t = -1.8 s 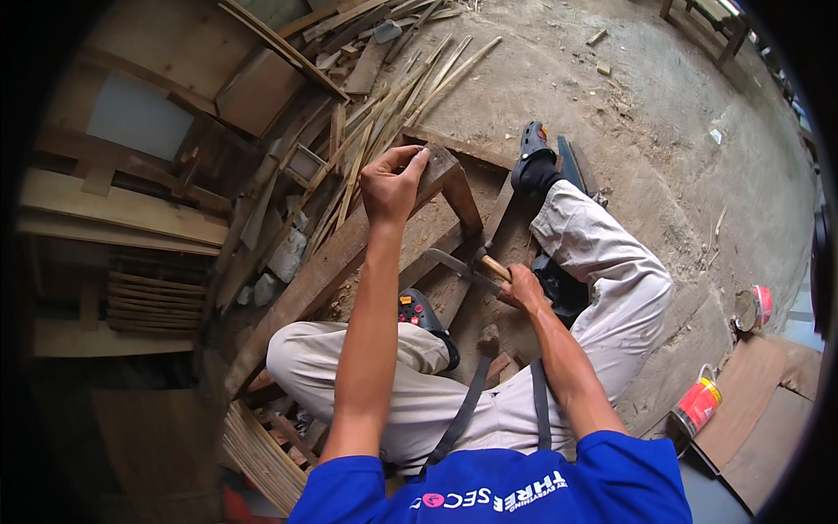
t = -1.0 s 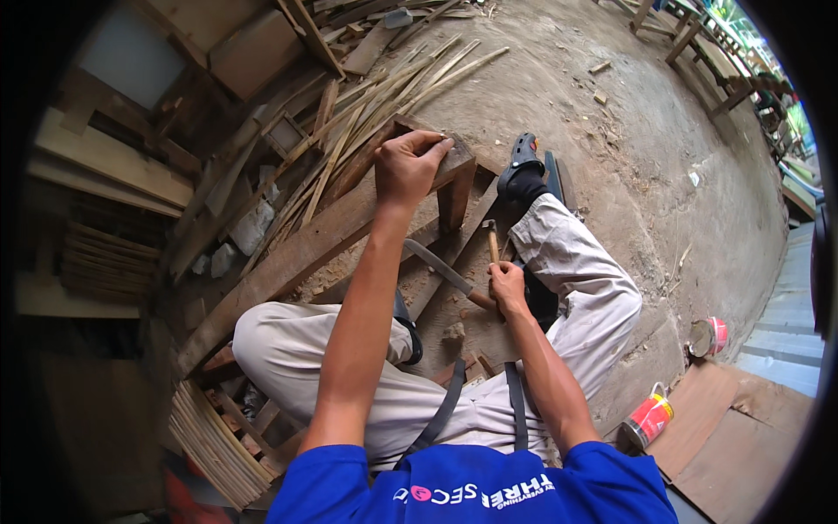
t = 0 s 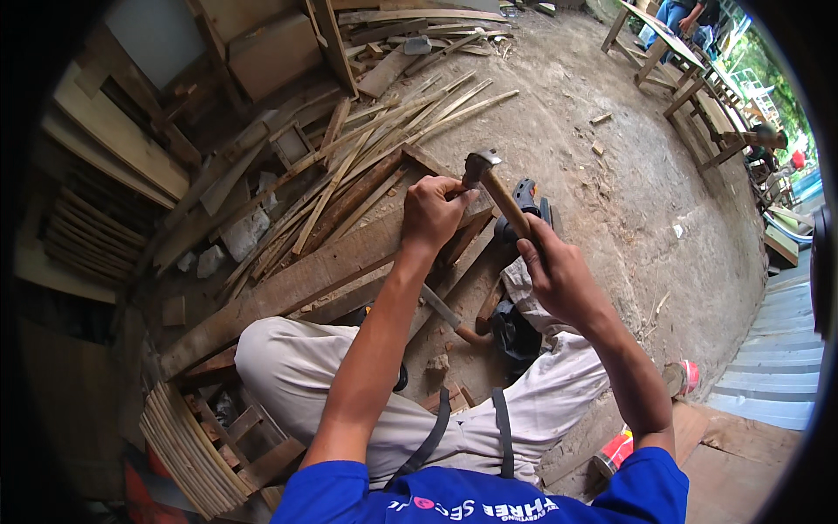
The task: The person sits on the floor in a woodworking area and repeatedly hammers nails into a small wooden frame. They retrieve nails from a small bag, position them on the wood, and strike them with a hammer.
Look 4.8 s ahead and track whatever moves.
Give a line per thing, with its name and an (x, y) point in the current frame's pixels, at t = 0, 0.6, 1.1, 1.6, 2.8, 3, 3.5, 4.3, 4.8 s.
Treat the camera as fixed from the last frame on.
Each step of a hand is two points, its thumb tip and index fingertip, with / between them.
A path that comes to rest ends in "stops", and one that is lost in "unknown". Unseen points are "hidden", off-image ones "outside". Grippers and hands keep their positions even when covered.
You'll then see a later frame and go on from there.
claw hammer with wooden handle: (505, 204) (510, 204) (512, 197) (514, 191) (536, 179) (537, 169) (518, 197) (551, 189) (552, 160)
left hand: (473, 194)/(464, 187) (474, 192)/(465, 186) (475, 190)/(466, 184) (479, 195)/(471, 186) (474, 222)/(474, 197) stops
right hand: (525, 242)/(527, 218) (526, 244)/(528, 218) (523, 239)/(527, 214) (529, 237)/(531, 211) (540, 222)/(538, 211) (547, 220)/(547, 210) (530, 225)/(532, 232) (559, 207)/(550, 228) (552, 203)/(550, 211)

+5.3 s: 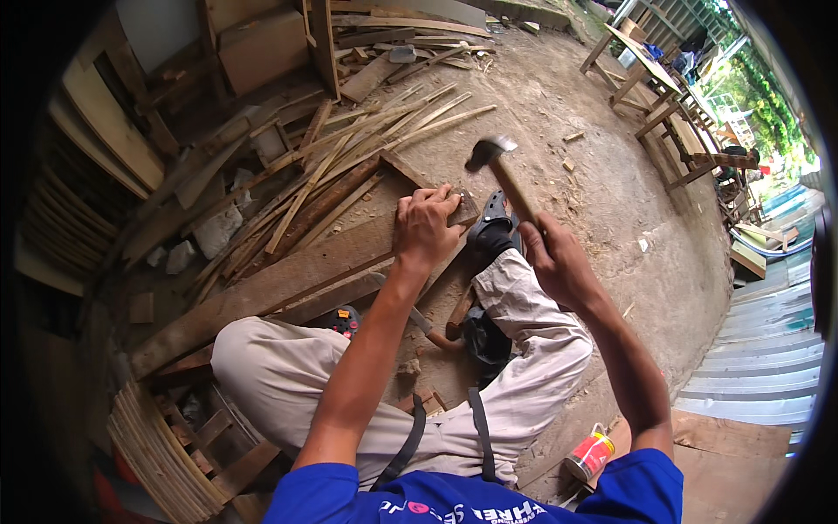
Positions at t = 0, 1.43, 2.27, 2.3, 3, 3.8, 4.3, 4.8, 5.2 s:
claw hammer with wooden handle: (515, 195) (600, 103) (594, 127) (613, 122) (509, 224) (626, 141) (643, 173) (612, 157) (731, 113)
left hand: (459, 228)/(457, 196) (447, 236)/(412, 209) (450, 238)/(415, 210) (450, 237)/(415, 209) (449, 236)/(414, 211) (450, 235)/(414, 210) (453, 236)/(418, 211) stops
right hand: (522, 227)/(522, 234) (591, 173)/(561, 170) (588, 222)/(562, 233) (603, 213)/(574, 219) (525, 255)/(520, 280) (617, 207)/(579, 210) (616, 223)/(566, 231) (612, 217)/(563, 242) (715, 183)/(649, 184)

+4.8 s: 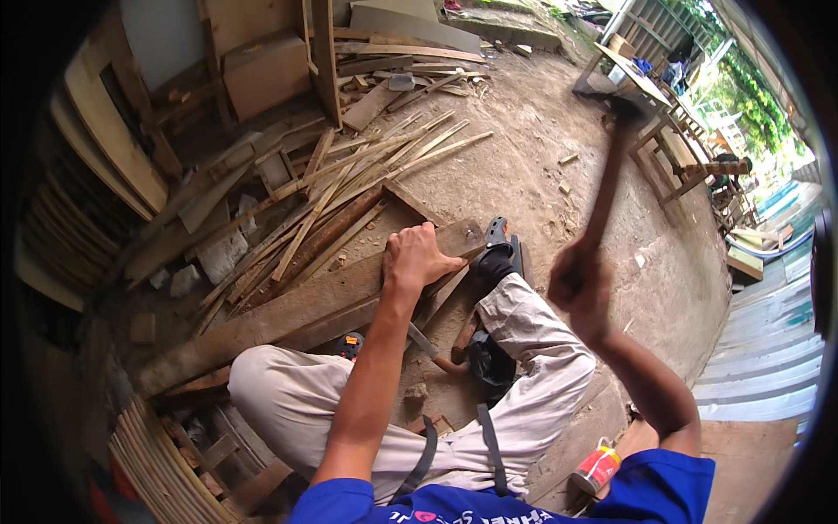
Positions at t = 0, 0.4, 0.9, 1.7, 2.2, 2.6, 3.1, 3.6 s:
claw hammer with wooden handle: (608, 186) (714, 137) (558, 229) (552, 256) (667, 142) (519, 302) (527, 223) (523, 313)
left hand: (461, 262)/(427, 240) (464, 263)/(429, 242) (462, 262)/(429, 240) (458, 265)/(429, 239) (452, 259)/(430, 239) (450, 264)/(426, 234) (449, 267)/(414, 235) (425, 275)/(388, 241)
right hand: (609, 241)/(566, 265) (701, 202)/(641, 209) (565, 283)/(552, 315) (561, 314)/(554, 343) (665, 198)/(630, 216) (526, 342)/(517, 368) (547, 259)/(537, 291) (534, 344)/(524, 372)

